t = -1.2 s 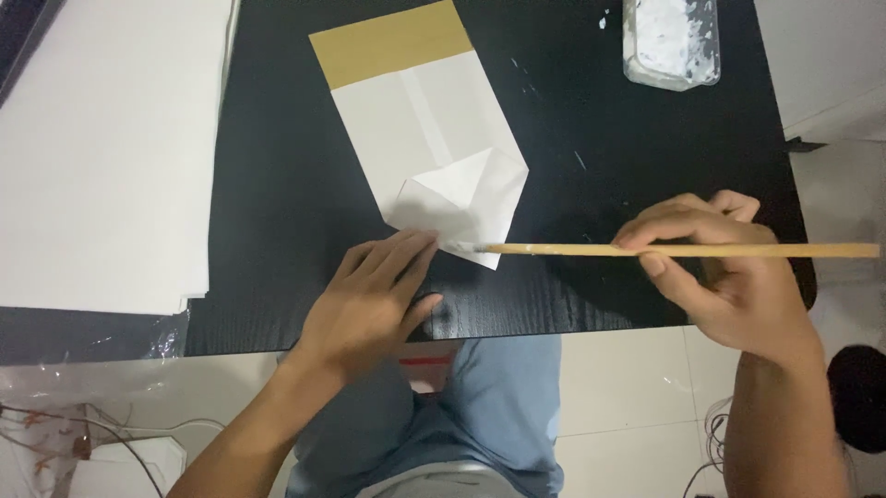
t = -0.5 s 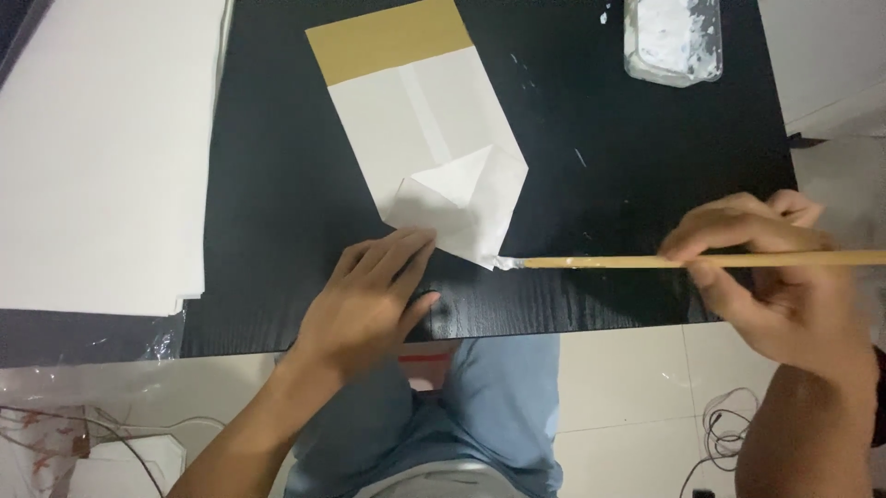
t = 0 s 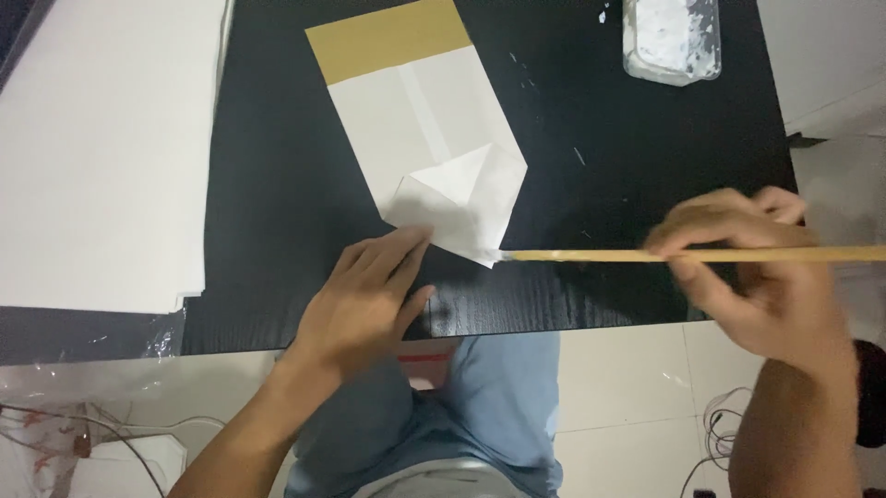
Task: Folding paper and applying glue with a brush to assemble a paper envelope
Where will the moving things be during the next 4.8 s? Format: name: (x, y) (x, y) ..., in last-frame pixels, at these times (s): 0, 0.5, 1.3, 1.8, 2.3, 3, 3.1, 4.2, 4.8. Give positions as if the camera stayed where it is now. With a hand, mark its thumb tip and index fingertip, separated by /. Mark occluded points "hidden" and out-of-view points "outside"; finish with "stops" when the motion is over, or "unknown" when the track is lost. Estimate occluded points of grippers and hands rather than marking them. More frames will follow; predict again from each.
wooden glue brush: (692, 255) (705, 262) (692, 102) (706, 106) stops
white paper envelope: (431, 152) (431, 152) (431, 250) (428, 235) (427, 224) (427, 208) (428, 213) (475, 255) (484, 242)
yellow cardboard template: (388, 40) (388, 40) (419, 130) (417, 118) (410, 110) (401, 94) (401, 99) (455, 181) (427, 150)
left hand: (430, 291)/(427, 242) (429, 290)/(427, 244) (448, 353)/(404, 329) (421, 350)/(439, 282) (406, 294)/(437, 267) (429, 273)/(441, 259) (430, 291)/(448, 268) (477, 335)/(485, 320) (490, 337)/(508, 321)
right hand: (668, 259)/(657, 254) (685, 264)/(673, 257) (705, 138)/(701, 73) (745, 248)/(734, 213) (456, 359)/(444, 306) (450, 276)/(450, 252) (447, 295)/(450, 262) (545, 321)/(532, 309) (545, 340)/(682, 224)

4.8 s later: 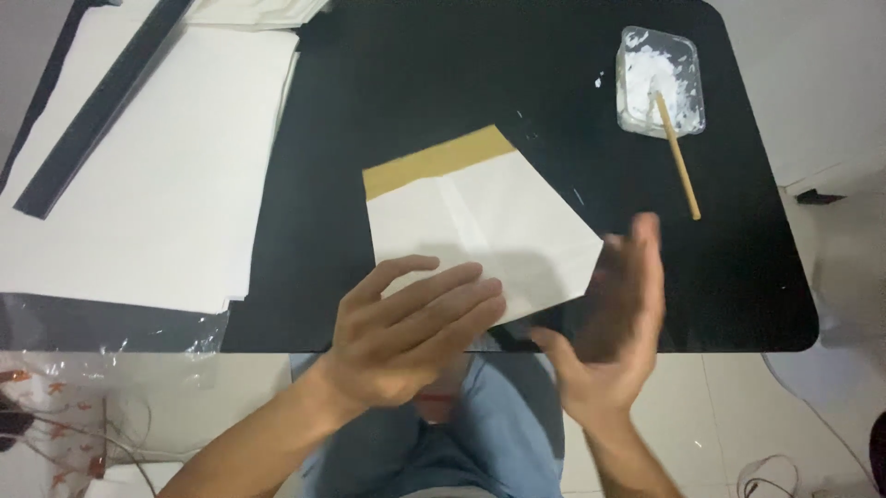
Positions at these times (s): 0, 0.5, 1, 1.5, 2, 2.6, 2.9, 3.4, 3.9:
white paper envelope: (482, 242) (495, 236) (435, 272) (453, 262) (761, 219) (451, 26) (375, 35) (307, 43) (304, 40)
yellow cardboard template: (438, 160) (439, 120) (304, 176) (269, 149) (369, 186) (462, 342) stops
black ruler: (102, 105) (102, 105) (102, 105) (102, 105) (102, 105) (157, 113) (41, 92) (142, 115) (190, 155)
left hand: (484, 319)/(499, 306) (512, 394)/(525, 357) (297, 120)/(233, 189) (254, 100)/(254, 139) (311, 132)/(315, 132) (170, 138)/(163, 94) (76, 113)/(58, 78) (167, 167)/(156, 119) (223, 180)/(205, 145)
right hand: (534, 333)/(649, 237) (539, 314)/(536, 267) (507, 346)/(505, 349) (532, 342)/(531, 337) (805, 331)/(856, 308) outside unknown

